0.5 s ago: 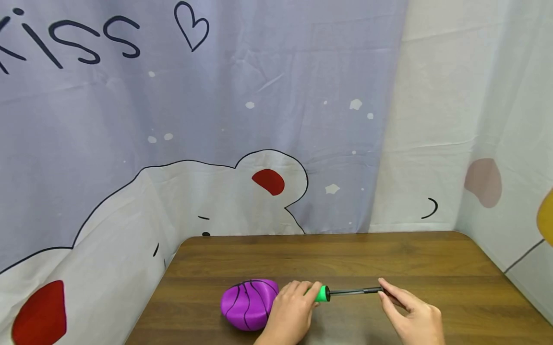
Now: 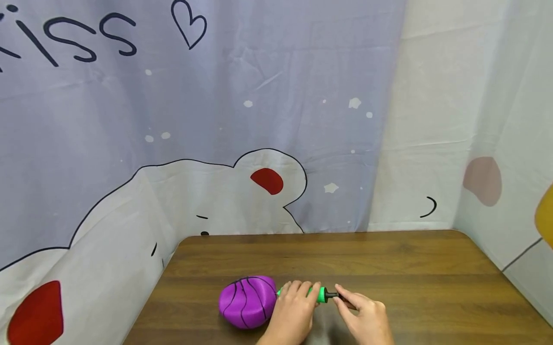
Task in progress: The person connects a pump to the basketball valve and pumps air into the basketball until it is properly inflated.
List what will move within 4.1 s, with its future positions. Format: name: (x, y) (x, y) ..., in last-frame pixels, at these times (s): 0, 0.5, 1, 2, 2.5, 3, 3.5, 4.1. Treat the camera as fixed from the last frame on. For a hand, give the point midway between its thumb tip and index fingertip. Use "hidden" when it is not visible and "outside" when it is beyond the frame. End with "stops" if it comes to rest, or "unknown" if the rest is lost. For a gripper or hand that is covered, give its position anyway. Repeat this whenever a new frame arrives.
right hand: (333, 289) (358, 287) (366, 283) (364, 285) (361, 284) (331, 293) (364, 284) (348, 289)

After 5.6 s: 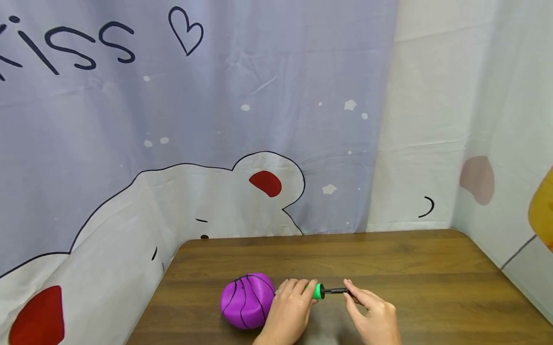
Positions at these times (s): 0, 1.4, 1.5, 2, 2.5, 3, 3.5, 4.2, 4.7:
right hand: (341, 286) (345, 287) (336, 289) (347, 288) (370, 283) (331, 289) (345, 289) (362, 282) (330, 293)

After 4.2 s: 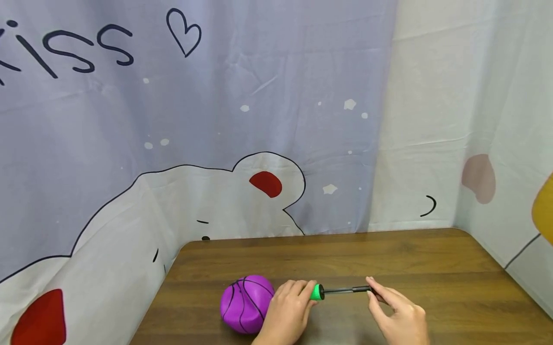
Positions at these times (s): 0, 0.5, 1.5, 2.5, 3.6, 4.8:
right hand: (364, 283) (331, 294) (367, 286) (356, 286) (330, 292) (338, 288)

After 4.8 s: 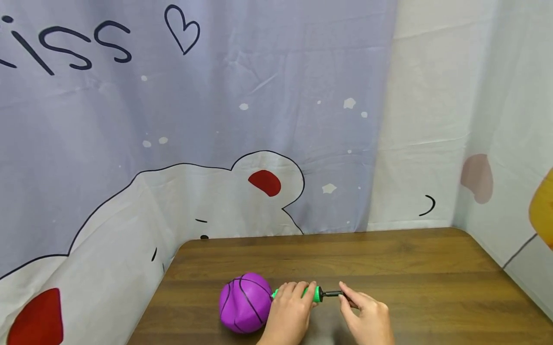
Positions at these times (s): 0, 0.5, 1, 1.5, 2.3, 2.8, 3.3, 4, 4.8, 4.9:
right hand: (336, 288) (338, 290) (363, 284) (334, 291) (364, 284) (343, 288) (340, 290) (355, 287) (347, 288) (355, 286)

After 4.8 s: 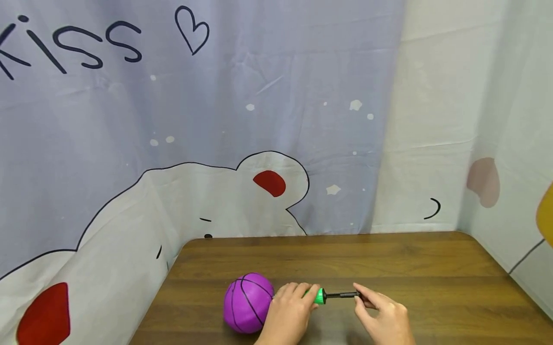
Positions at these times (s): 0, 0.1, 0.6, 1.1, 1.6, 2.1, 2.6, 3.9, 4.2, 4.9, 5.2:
right hand: (352, 289) (360, 287) (356, 289) (332, 296) (365, 288) (346, 291) (336, 295) (334, 295) (359, 286) (349, 288) (331, 293)

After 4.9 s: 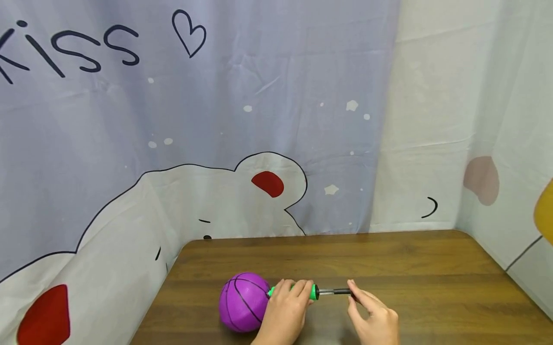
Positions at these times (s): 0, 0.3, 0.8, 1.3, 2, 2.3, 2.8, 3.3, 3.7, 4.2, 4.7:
right hand: (346, 287) (329, 292) (358, 283) (350, 283) (341, 284) (360, 278) (342, 285) (333, 286) (360, 280) (349, 285) (334, 290)

